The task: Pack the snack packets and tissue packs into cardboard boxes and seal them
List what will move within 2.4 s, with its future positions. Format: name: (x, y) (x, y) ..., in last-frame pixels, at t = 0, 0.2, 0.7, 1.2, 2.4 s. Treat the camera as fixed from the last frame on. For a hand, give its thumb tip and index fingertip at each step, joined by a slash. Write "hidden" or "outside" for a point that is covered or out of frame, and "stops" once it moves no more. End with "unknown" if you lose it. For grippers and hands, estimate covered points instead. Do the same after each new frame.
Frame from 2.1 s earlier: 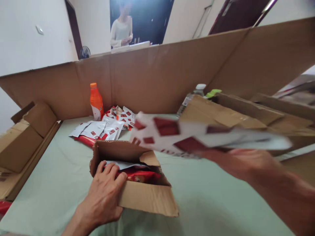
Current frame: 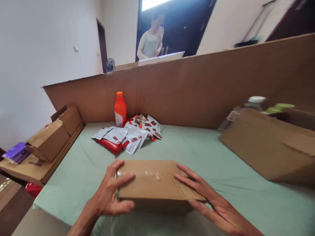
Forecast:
small cardboard box: (155, 184) (121, 186) (81, 137) (83, 124) (83, 124)
white packet with red squares: (101, 134) (101, 134) (101, 134) (101, 134) (109, 125)
left hand: (133, 206)/(133, 177) (104, 213)/(104, 194) (80, 144)/(75, 139) (93, 147)/(87, 141) (101, 123)/(100, 124)
right hand: (187, 198)/(173, 178) (147, 177)/(139, 162) (123, 187)/(117, 184) stops

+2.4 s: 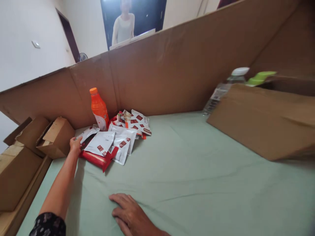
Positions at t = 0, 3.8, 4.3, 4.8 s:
white packet with red squares: (89, 134) (126, 177) (126, 177) (121, 159)

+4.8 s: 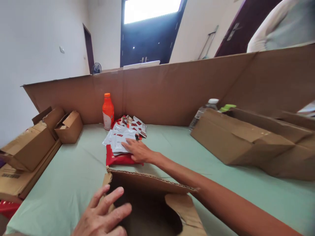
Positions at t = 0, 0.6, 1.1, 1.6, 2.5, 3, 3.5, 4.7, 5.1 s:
taped cardboard box: (150, 206) (151, 213) (151, 215) (153, 223) (137, 197) (141, 199) (144, 201) (150, 205) (146, 204)
large red snack packet: (121, 158) (121, 158) (124, 150) hidden (151, 210) (147, 203) stops
white packet with red squares: (123, 142) (181, 163) (195, 165) (195, 165) (195, 165) (188, 156) (198, 197) (156, 178) (130, 186)
white packet with red squares: hidden (159, 163) (167, 157) stops
left hand: (115, 219)/(117, 235) (108, 219)/(115, 227) (104, 224)/(113, 230) (113, 235)/(117, 228) (118, 223)/(139, 209) unknown
right hand: (133, 152)/(123, 143) (178, 171)/(167, 159) (135, 154)/(126, 146) (211, 198)/(192, 191) (159, 199)/(146, 192) (203, 174)/(192, 170) (210, 214)/(181, 177) (195, 194)/(167, 189) (145, 194)/(131, 194)

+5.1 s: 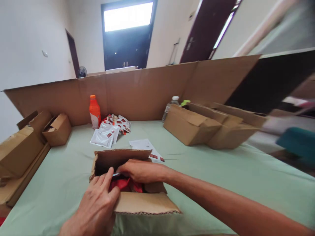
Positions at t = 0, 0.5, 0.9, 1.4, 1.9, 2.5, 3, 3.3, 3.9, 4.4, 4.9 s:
taped cardboard box: (128, 184) (125, 184) (128, 184) (133, 184) (132, 185) (132, 176) (131, 179) (133, 177) (99, 172) (43, 157) (51, 149)
white packet with red squares: (146, 149) (143, 146) (155, 155) (154, 154) (127, 166) (122, 169) (122, 169) hidden hidden hidden hidden
left hand: (105, 206)/(117, 193) (104, 197)/(116, 186) unknown
right hand: (127, 176)/(118, 180) (157, 157)/(147, 151) (156, 161)/(151, 156) (164, 160)/(154, 159) (147, 171)/(136, 174) (135, 165)/(124, 161) (139, 155)/(129, 153) (154, 173)/(139, 168) (121, 165)/(111, 156) (97, 185)/(92, 179) (121, 155)/(118, 148)

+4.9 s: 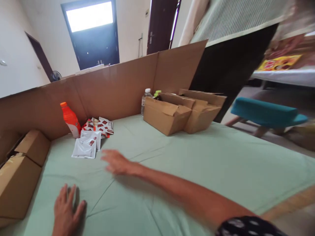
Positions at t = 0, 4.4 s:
right hand: (106, 169)/(101, 161) (137, 175)/(124, 162)

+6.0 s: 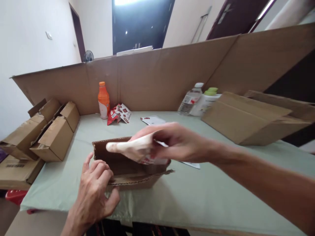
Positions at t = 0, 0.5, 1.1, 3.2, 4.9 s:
open cardboard box: (130, 165) (129, 163) (135, 165) (140, 169) (142, 164)
orange and white snack packet: hidden (134, 171) (140, 175) (140, 175) hidden
white packet with red squares: (190, 163) (190, 163) (179, 152) (132, 167) (132, 167)
white packet with red squares: (170, 130) (170, 130) (170, 130) (175, 135) (133, 159)
white packet with red squares: (154, 121) (154, 121) (154, 121) (154, 121) (136, 148)
left hand: (112, 182)/(115, 182) (110, 187)/(122, 179) (114, 188)/(128, 186) (110, 193)/(124, 185) (113, 187)/(122, 178)

